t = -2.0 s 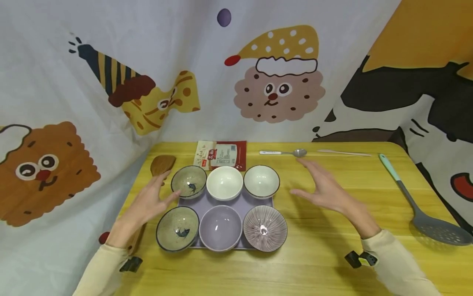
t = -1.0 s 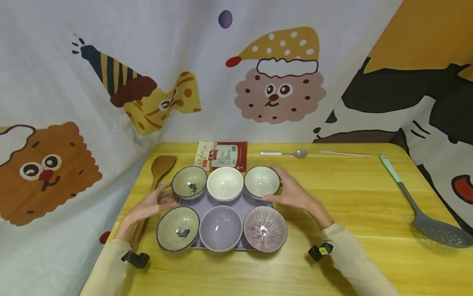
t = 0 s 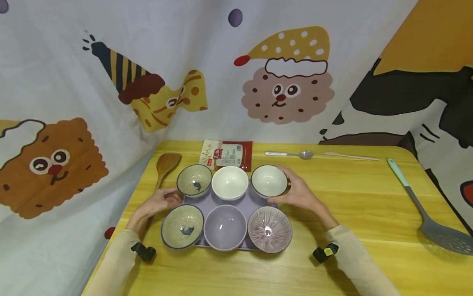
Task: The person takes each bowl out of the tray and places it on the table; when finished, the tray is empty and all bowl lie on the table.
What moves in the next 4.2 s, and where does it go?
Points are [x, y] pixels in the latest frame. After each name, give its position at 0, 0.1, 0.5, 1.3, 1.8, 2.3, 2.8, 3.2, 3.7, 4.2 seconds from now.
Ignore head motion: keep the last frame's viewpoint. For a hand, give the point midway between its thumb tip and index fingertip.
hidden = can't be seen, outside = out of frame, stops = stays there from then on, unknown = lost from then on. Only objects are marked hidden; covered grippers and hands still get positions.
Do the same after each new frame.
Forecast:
white bowl with dark rim: [269, 181] [271, 179] [286, 174] [336, 171] [366, 171] [390, 169] [393, 172] [397, 171] [396, 168] [394, 167]
right hand: [275, 183] [277, 182] [292, 177] [344, 176] [376, 174] [398, 172] [398, 174] [403, 174] [402, 170] [401, 169]

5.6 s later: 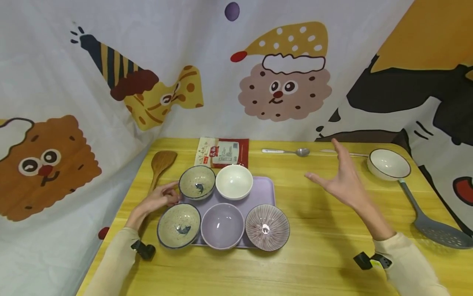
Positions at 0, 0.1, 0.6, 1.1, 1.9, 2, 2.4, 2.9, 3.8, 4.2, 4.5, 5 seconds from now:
pink striped bowl: [268, 227] [268, 227] [268, 227] [268, 227] [269, 225] [272, 223] [291, 215] [327, 209] [375, 202] [381, 199] [389, 198] [398, 199]
right hand: [323, 157] [316, 164] [286, 206] [274, 228] [272, 228] [275, 226] [294, 217] [331, 213] [382, 204] [389, 201] [397, 201] [407, 203]

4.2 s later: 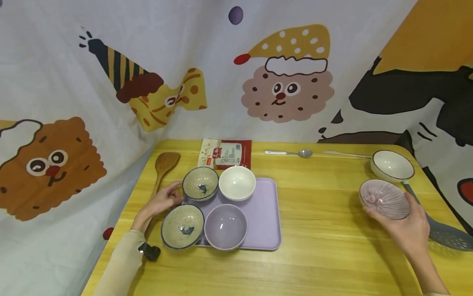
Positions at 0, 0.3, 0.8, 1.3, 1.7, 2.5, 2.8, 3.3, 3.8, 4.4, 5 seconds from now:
pink striped bowl: [384, 200] [393, 199] [402, 200] [405, 199] [405, 197] [408, 200] stops
right hand: [393, 202] [401, 202] [411, 204] [415, 205] [416, 195] [359, 165] [326, 159] [282, 164] [253, 175] [240, 182] [244, 181]

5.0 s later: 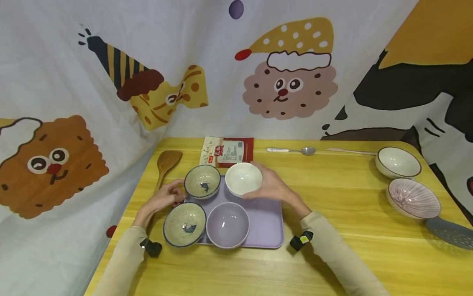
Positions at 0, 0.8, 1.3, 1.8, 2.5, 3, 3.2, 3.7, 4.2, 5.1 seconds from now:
plain white bowl: [243, 179] [275, 162] [308, 151] [335, 148] [350, 155] [354, 158] stops
right hand: [246, 180] [280, 164] [315, 152] [342, 150] [356, 155] [359, 157] [361, 158] [362, 159] [356, 152] [296, 164]

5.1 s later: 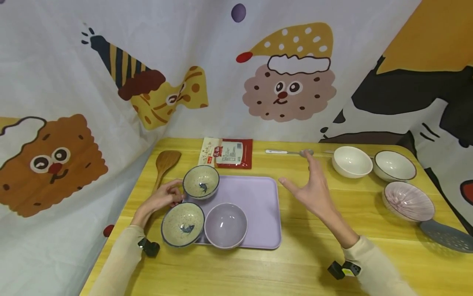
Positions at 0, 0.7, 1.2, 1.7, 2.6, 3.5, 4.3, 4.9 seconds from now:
purple bowl: [226, 225] [226, 225] [226, 225] [226, 226] [255, 210] [317, 195] [354, 197] [364, 199]
right hand: [295, 165] [249, 201] [234, 224] [232, 227] [259, 213] [324, 199] [360, 201] [372, 203]

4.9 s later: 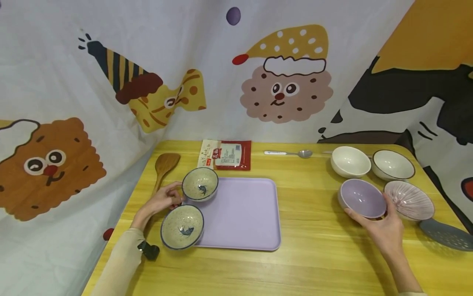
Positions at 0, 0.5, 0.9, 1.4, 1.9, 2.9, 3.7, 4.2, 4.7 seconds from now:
right hand: [370, 203] [376, 203] [374, 205] [374, 203] [346, 188] [254, 183] [212, 181] [204, 183] [202, 185]

